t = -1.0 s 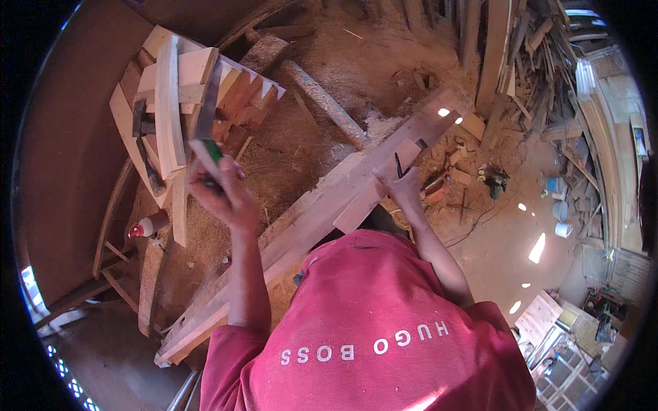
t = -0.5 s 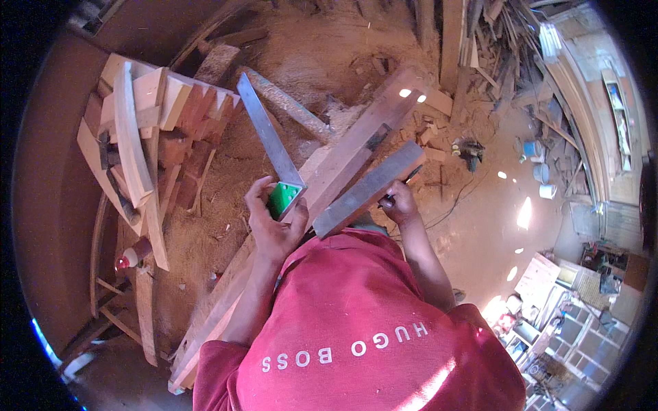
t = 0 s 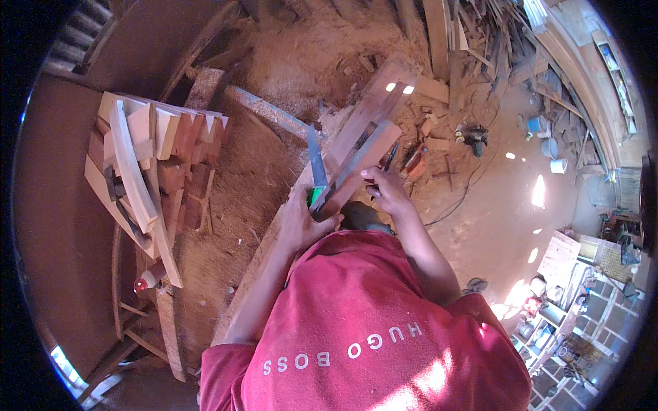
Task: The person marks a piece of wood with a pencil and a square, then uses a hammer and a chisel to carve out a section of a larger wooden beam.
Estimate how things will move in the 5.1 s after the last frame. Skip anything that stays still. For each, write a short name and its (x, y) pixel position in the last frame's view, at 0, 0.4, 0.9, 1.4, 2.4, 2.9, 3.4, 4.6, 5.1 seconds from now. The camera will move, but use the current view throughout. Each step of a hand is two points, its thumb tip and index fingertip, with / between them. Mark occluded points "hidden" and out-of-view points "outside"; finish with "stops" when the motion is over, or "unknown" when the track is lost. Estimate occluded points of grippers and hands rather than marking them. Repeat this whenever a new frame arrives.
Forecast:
try square with green handle: (318, 182) (310, 188) (316, 178) (127, 158) (139, 143) stops
dark pencil: (390, 159) (379, 157) (391, 158) (387, 151) (379, 141) (380, 182) (411, 209) hidden hidden
short wooden block: (357, 170) (348, 164) (349, 173) (352, 170) (353, 163) (334, 165) (334, 173) (289, 219) (269, 239)
left hand: (338, 217)/(313, 188) (330, 210)/(314, 188) (331, 205)/(311, 184) (146, 158)/(133, 155) (330, 177)/(327, 172) (315, 183)/(314, 188) (312, 197)/(309, 192) (319, 256)/(291, 254) (294, 271)/(272, 269)
right hand: (365, 172)/(368, 165) (348, 166)/(353, 164) (365, 163)/(369, 157) (363, 155)/(373, 147) (354, 147)/(384, 146) (365, 190)/(375, 195) (408, 215)/(405, 220) (290, 132)/(285, 121) (164, 127)/(171, 116)

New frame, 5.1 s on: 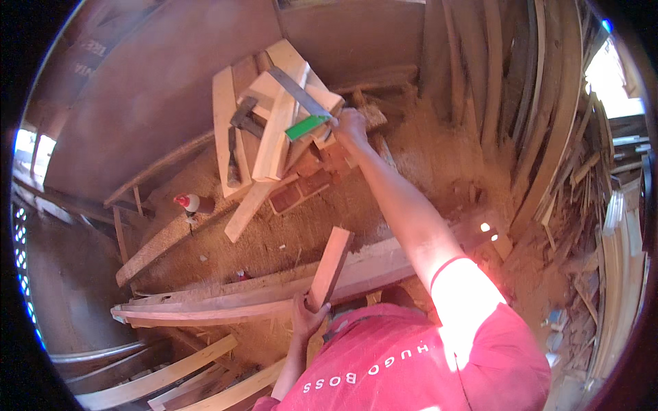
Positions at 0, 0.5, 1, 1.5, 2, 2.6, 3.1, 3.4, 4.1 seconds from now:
short wooden block: (329, 269) (360, 257) (481, 261) (487, 332) (491, 333) (497, 334) (497, 318) (503, 316) (483, 262)
long wooden beam with mortise: (293, 298) (293, 298) (293, 298) (403, 252) (401, 230) (388, 239) (382, 232) (369, 206) (339, 199)
left hand: (328, 306)/(310, 292) (337, 291)/(332, 267) (452, 287)/(458, 263) (483, 286)/(489, 262) (453, 239)/(459, 219) (449, 247)/(453, 228) (446, 230)/(448, 214) (433, 199)/(432, 187) (402, 201)/(406, 182)
right hand: (330, 123)/(340, 120) (395, 178)/(398, 168) (480, 334)/(479, 329) (493, 342)/(495, 338) (493, 341)/(500, 338) (506, 343)/(507, 339) (502, 336)/(506, 329) (516, 326)/(518, 321) (490, 257)/(494, 252)

